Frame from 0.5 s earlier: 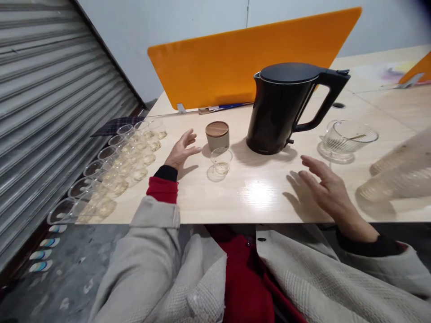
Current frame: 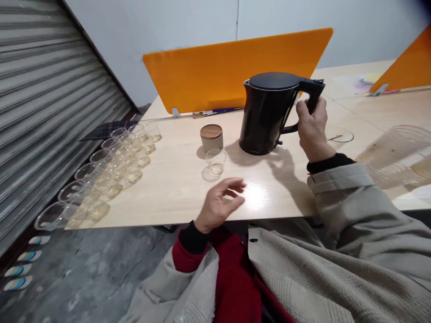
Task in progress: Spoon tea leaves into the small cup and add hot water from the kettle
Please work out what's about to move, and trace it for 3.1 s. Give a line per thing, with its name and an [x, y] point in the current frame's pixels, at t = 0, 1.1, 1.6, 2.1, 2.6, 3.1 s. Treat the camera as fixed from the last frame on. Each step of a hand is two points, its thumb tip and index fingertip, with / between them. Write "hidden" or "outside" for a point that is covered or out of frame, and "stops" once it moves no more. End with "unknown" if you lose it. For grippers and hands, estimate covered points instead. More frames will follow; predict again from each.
black electric kettle: [268, 114] [279, 156] [267, 162] [261, 163] stops
left hand: [244, 199]/[243, 182] [279, 183]/[258, 162] [269, 182]/[256, 170] [264, 180]/[255, 169] [260, 178]/[254, 168] [258, 177]/[253, 168]

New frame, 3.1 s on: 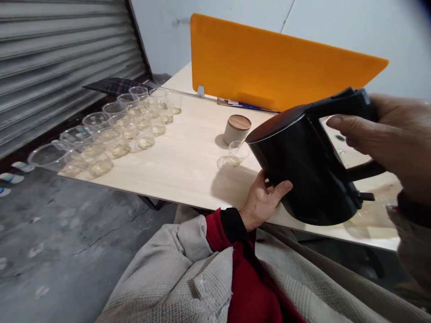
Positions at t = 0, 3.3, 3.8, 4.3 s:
black electric kettle: [303, 167] [317, 127] [326, 127] [326, 127]
small clear plastic cup: [237, 153] [237, 153] [237, 154] [245, 169]
right hand: [326, 125]/[341, 133] [365, 128]/[378, 124] [258, 168]/[254, 155] [250, 175]/[247, 160]

